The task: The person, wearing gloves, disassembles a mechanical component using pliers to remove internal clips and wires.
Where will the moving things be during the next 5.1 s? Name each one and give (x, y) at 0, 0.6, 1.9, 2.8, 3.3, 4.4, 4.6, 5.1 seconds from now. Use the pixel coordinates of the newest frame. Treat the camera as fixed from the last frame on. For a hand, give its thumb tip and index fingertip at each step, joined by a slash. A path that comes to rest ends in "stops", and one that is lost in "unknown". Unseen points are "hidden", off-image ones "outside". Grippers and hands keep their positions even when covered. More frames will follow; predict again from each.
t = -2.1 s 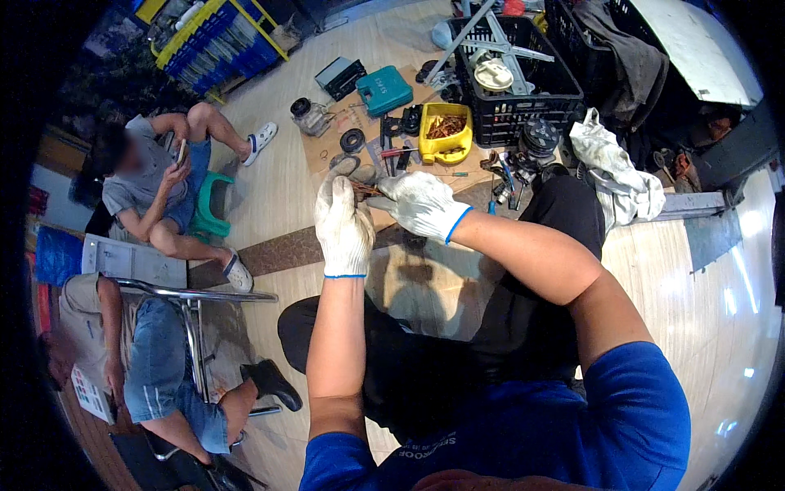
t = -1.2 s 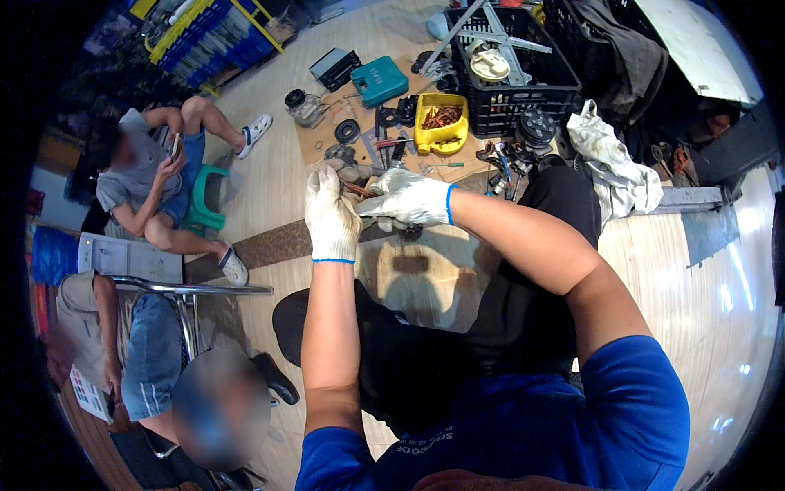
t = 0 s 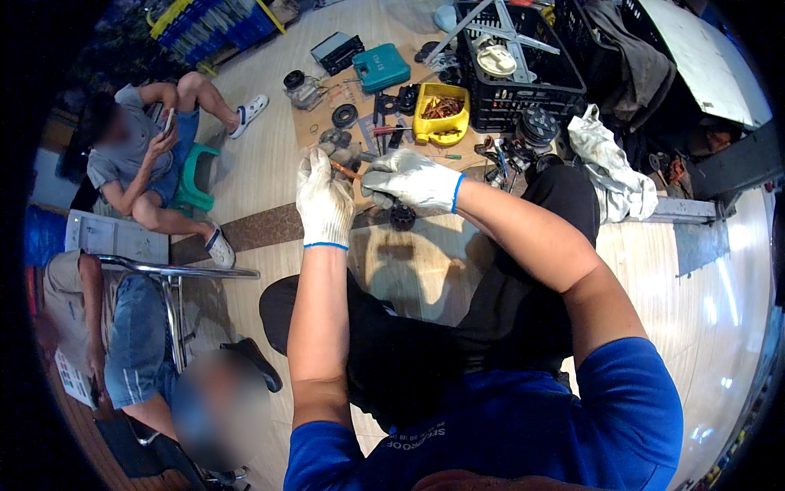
copper wire bundle: (346, 171) (352, 162) (347, 167) (340, 160) (340, 163) (344, 163) (358, 162) (373, 171)
left hand: (315, 152)/(322, 148) (340, 153)/(342, 145) (321, 154)/(336, 152) (353, 155)/(358, 151) (360, 156)/(364, 157) (353, 153)/(351, 154) (349, 163)/(321, 135) (368, 180)/(360, 174)
right hand: (367, 184)/(372, 190) (378, 172)/(384, 165) (387, 190)/(374, 183) (374, 172)/(383, 167) (381, 170)/(390, 162) (382, 175)/(389, 166) (385, 174)/(385, 165) (405, 180)/(390, 173)

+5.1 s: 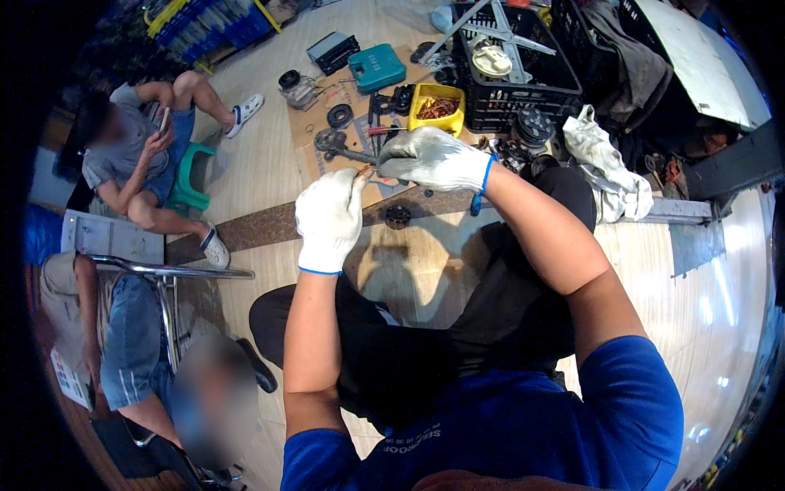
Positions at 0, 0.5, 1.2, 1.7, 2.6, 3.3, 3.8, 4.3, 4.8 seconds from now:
copper wire bundle: (367, 172) (373, 179) (365, 166) (366, 164) (370, 162) (366, 153) (367, 154) (377, 155) (366, 154)
left hand: (361, 180)/(353, 174) (362, 188)/(361, 188) (360, 175)/(350, 181) (344, 179)/(340, 173) (352, 163)/(374, 175) (363, 157)/(349, 155) (368, 161)/(352, 153) (367, 169)/(393, 176) (365, 162)/(347, 155)
right hand: (398, 180)/(383, 174) (396, 179)/(384, 168) (377, 170)/(383, 161) (376, 179)/(362, 161) (385, 168)/(387, 164) (384, 149)/(386, 145) (382, 142)/(387, 138) (381, 153)/(381, 147) (388, 151)/(387, 150)

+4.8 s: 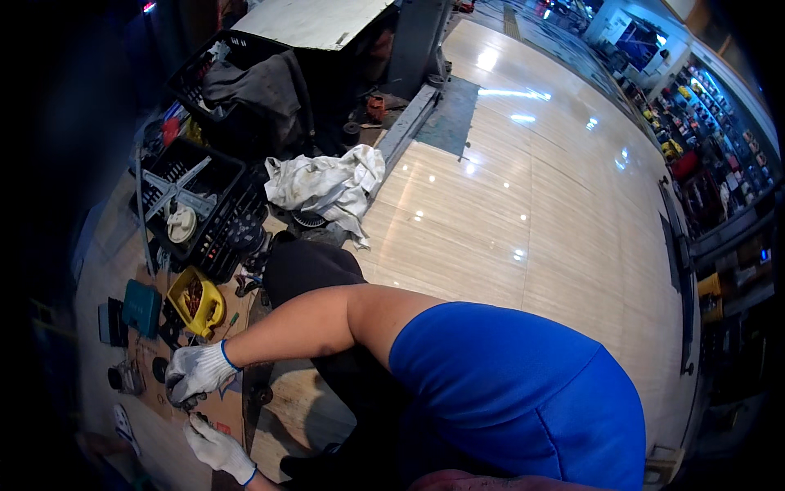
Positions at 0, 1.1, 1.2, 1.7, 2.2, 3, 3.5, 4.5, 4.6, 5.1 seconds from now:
left hand: (191, 413)/(183, 415) (194, 411)/(192, 415) (190, 413)/(198, 415) (197, 406)/(191, 413) (194, 420)/(204, 417) (198, 410)/(191, 413) (193, 423)/(199, 415) stops

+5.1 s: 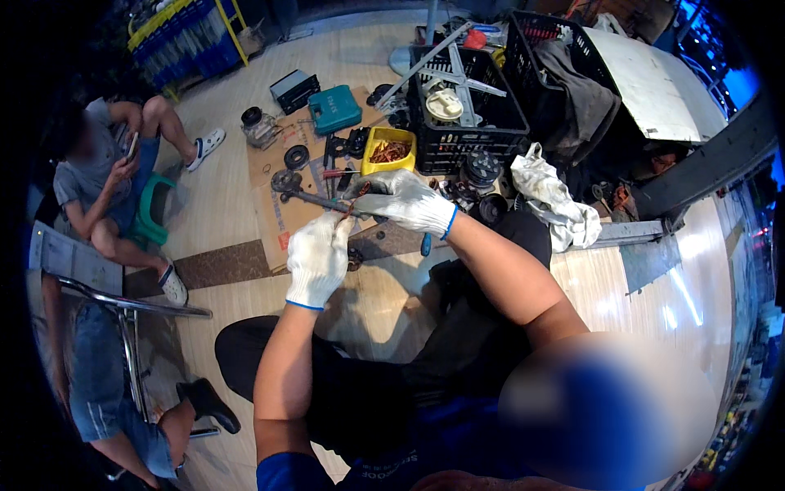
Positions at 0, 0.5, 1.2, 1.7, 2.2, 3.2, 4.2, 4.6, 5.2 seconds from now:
copper wire bundle: (351, 206) (350, 202) (354, 201) (348, 198) (350, 197) (342, 224) (341, 223) (331, 199) (350, 206)
left hand: (347, 221)/(342, 216) (350, 224)/(355, 231) (344, 219)/(344, 220) (335, 214)/(331, 217) (339, 216)/(344, 226) (341, 232)/(328, 230) (333, 235)/(324, 244) (325, 214)/(328, 231) (340, 223)/(355, 242)
right hand: (360, 207)/(357, 193) (361, 207)/(359, 200) (359, 206)/(357, 197) (358, 203)/(362, 204) (360, 197)/(355, 191) (377, 218)/(370, 211) (357, 234)/(363, 220) (362, 182)/(364, 175) (352, 206)/(349, 201)

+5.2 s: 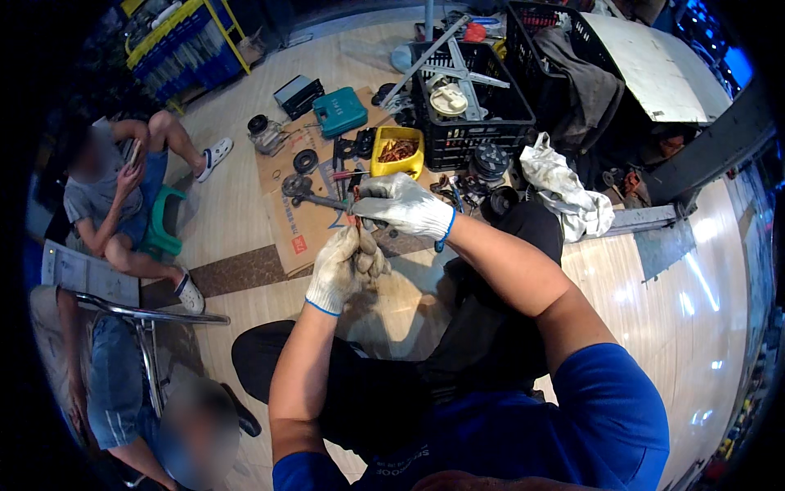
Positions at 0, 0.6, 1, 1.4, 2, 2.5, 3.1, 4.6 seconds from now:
copper wire bundle: (357, 209) (360, 201) (362, 203) (362, 204) (362, 203) (356, 198) (356, 202) (332, 204)
left hand: (348, 225)/(364, 243) (356, 230)/(367, 239) (363, 222)/(364, 228) (363, 238)/(377, 248) (353, 225)/(369, 240) (355, 221)/(350, 217) (351, 233)/(365, 247) (336, 212)/(325, 215)
right hand: (359, 208)/(356, 203) (362, 198)/(360, 199) (363, 193)/(363, 191) (361, 205)/(359, 205) (364, 199)/(366, 200) (364, 202)/(363, 199) (364, 213)/(359, 207) (345, 202)/(355, 201)

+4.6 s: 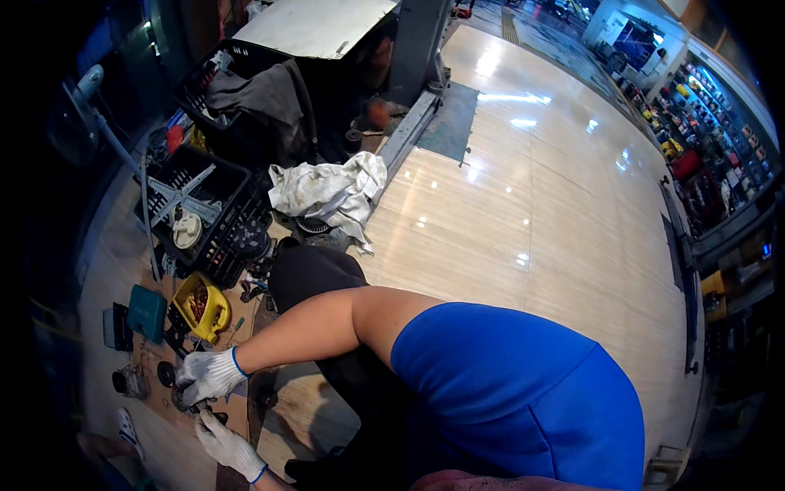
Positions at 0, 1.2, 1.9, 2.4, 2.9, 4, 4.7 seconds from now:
left hand: (202, 405)/(203, 409) (213, 402)/(208, 406) (207, 417)/(219, 418) (204, 414)/(211, 414) (207, 421)/(215, 418) (209, 415)/(217, 417) (209, 407)/(219, 400)

